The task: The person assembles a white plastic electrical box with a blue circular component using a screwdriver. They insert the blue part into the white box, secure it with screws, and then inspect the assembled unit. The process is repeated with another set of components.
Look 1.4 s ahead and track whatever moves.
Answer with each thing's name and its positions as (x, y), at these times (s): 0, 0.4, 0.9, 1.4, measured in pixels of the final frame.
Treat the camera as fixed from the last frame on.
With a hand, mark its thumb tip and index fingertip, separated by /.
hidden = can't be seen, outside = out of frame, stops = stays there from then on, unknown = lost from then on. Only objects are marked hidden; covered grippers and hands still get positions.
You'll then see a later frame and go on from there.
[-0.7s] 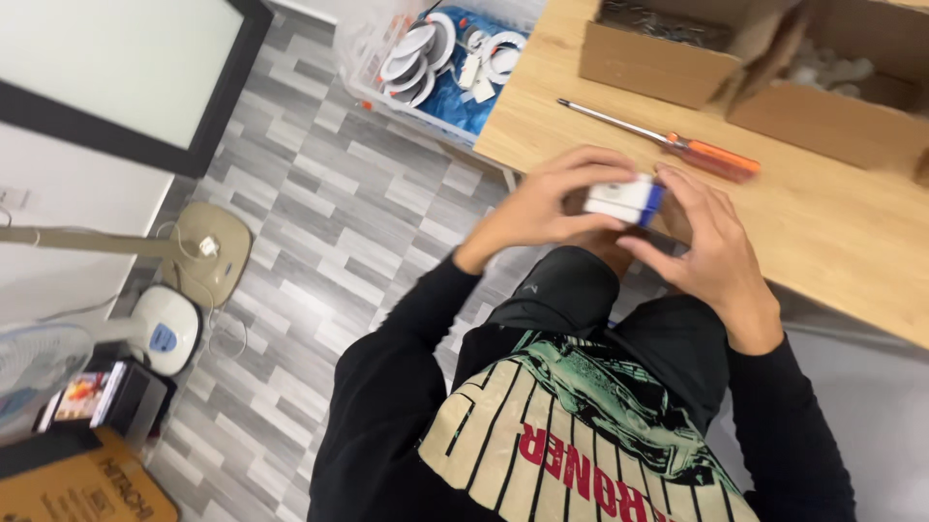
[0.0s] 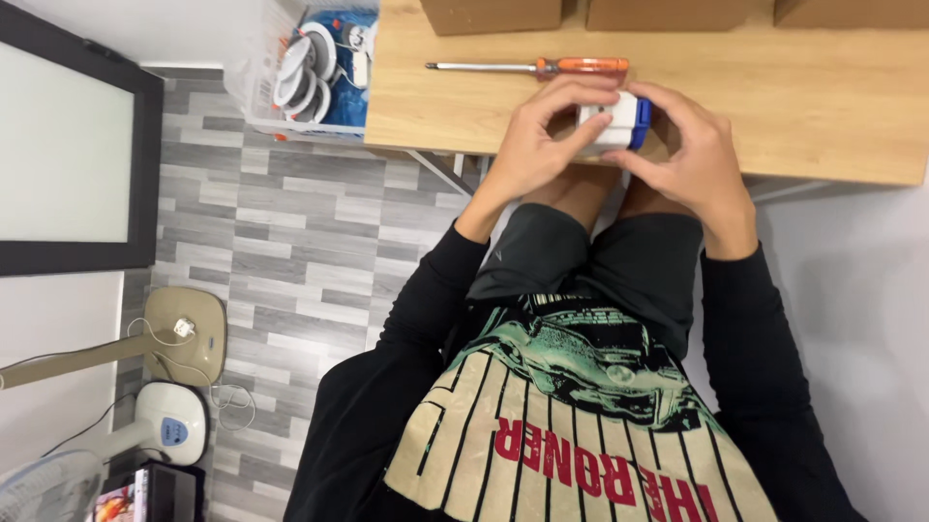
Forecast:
left hand: (608, 118)/(619, 101) (635, 136)/(603, 99) (616, 121)/(617, 95) (591, 99)/(614, 114)

